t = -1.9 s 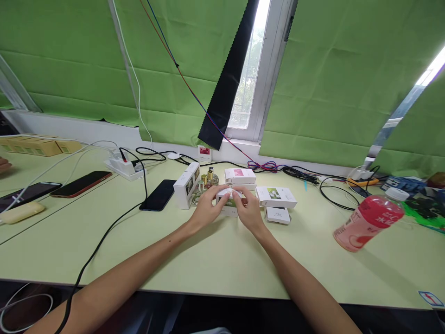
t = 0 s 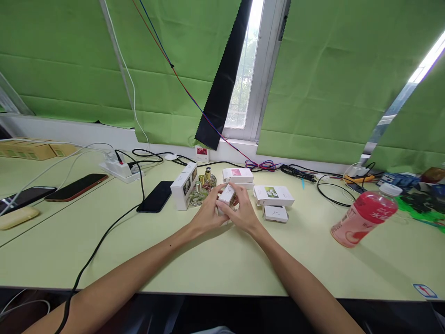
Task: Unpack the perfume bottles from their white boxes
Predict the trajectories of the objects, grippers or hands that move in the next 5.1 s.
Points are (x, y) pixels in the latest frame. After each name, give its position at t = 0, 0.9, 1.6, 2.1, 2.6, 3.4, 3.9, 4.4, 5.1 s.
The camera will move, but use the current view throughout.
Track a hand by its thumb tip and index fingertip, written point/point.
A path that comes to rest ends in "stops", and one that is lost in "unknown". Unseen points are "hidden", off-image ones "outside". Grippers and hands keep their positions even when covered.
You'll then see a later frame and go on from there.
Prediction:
white perfume box with green picture: (226, 198) (234, 193) (236, 191) (238, 186) (241, 185) (243, 184) (252, 180) (259, 179) (259, 179)
left hand: (232, 212)/(228, 186) (231, 208)/(227, 191) (230, 212)/(233, 202) (231, 214)/(233, 193) (233, 213)/(233, 190) (226, 204)/(226, 200) (227, 206)/(228, 201) (226, 204)/(230, 201) (213, 193)/(212, 182)
right hand: (221, 202)/(227, 183) (230, 193)/(239, 177) (232, 196)/(241, 175) (240, 195)/(240, 175) (239, 194)/(240, 174) (229, 197)/(226, 189) (233, 196)/(233, 184) (230, 199)/(234, 182) (229, 201)/(227, 193)

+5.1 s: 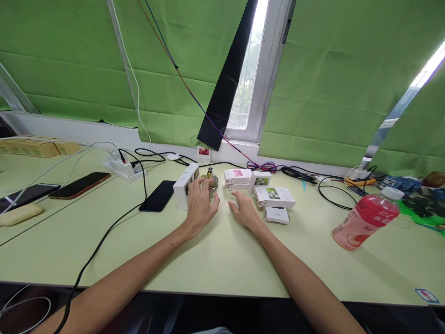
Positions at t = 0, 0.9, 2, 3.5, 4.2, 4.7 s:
round green glass perfume bottle: (207, 196) (216, 196) (225, 196) (226, 196) (225, 196) (226, 200)
white perfume box with green picture: (275, 196) (275, 196) (280, 197) (279, 197) (274, 197) (261, 191)
left hand: (215, 193)/(214, 182) (225, 202)/(229, 191) (230, 211)/(235, 199) (231, 214)/(233, 199) (230, 212)/(232, 200) (229, 208)/(231, 205)
right hand: (231, 202)/(229, 193) (231, 200)/(227, 193) (253, 196)/(255, 183) (257, 197)/(254, 190) (255, 195)/(248, 185) (248, 194)/(237, 185)

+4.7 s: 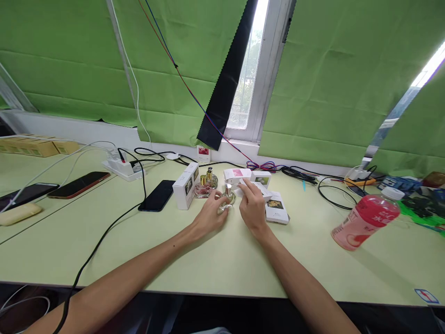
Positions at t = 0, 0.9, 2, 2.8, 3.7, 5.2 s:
round green glass perfume bottle: (226, 199) (233, 209) (239, 215) (239, 216) (237, 213) (237, 213)
white perfume box with green picture: (261, 191) (243, 191) (237, 193) (234, 193) stops
left hand: (228, 208)/(231, 205) (229, 216)/(232, 217) (235, 221)/(240, 222) (236, 220)/(245, 220) (230, 206)/(233, 206) (232, 204)/(237, 199)
right hand: (248, 194)/(236, 185) (250, 192)/(239, 186) (243, 190)/(238, 187) (240, 191)/(234, 188) (238, 192)/(231, 190) (237, 194)/(230, 191)

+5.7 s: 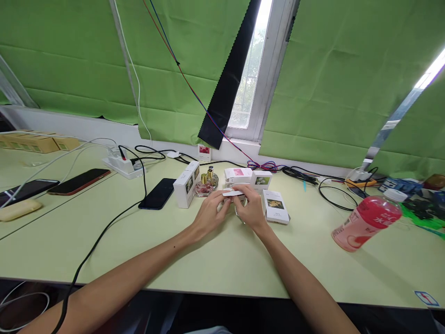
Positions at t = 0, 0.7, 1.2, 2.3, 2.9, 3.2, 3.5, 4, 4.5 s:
right hand: (236, 195)/(231, 191) (236, 196)/(231, 190) (238, 194)/(235, 186) (243, 195)/(244, 184) (242, 197)/(241, 192) (243, 196)/(242, 193) (242, 195)/(241, 188) (243, 195)/(246, 185) (243, 195)/(243, 188)

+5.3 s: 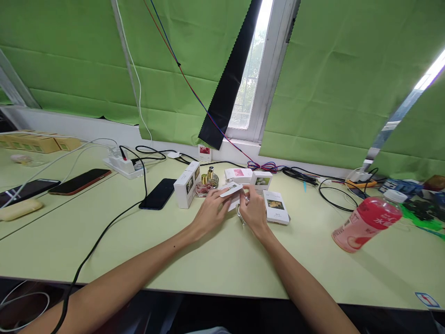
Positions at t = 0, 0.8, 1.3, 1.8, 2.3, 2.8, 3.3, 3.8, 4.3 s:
round green glass perfume bottle: (240, 213) (240, 213) (240, 213) (238, 211) (237, 206) stops
white perfume box with green picture: (232, 195) (230, 192) (227, 192) (226, 190) (225, 189) stops
left hand: (230, 201)/(238, 189) (230, 200)/(233, 188) (227, 197)/(229, 189) (224, 193)/(225, 187) (224, 192)/(224, 188) (224, 193)/(225, 188) (225, 193)/(225, 188) (224, 192)/(224, 187) (221, 190)/(222, 186)
right hand: (243, 194)/(241, 189) (233, 192)/(243, 188) (229, 196)/(239, 193) (229, 202)/(236, 189) (230, 206)/(234, 188) (234, 203)/(237, 190) stops

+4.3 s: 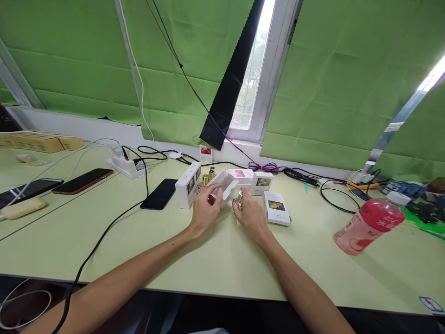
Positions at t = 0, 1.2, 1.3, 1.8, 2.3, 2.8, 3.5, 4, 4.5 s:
round green glass perfume bottle: (237, 203) (237, 204) (237, 204) (237, 204) (237, 204) (237, 203) (236, 203) (237, 202) (246, 194)
right hand: (237, 203)/(240, 194) (237, 204)/(239, 195) (237, 204)/(239, 196) (236, 204)/(238, 197) (236, 205)/(238, 197) (236, 205)/(239, 197) (237, 205)/(239, 190) (239, 198)/(244, 186) (252, 187)/(261, 182)

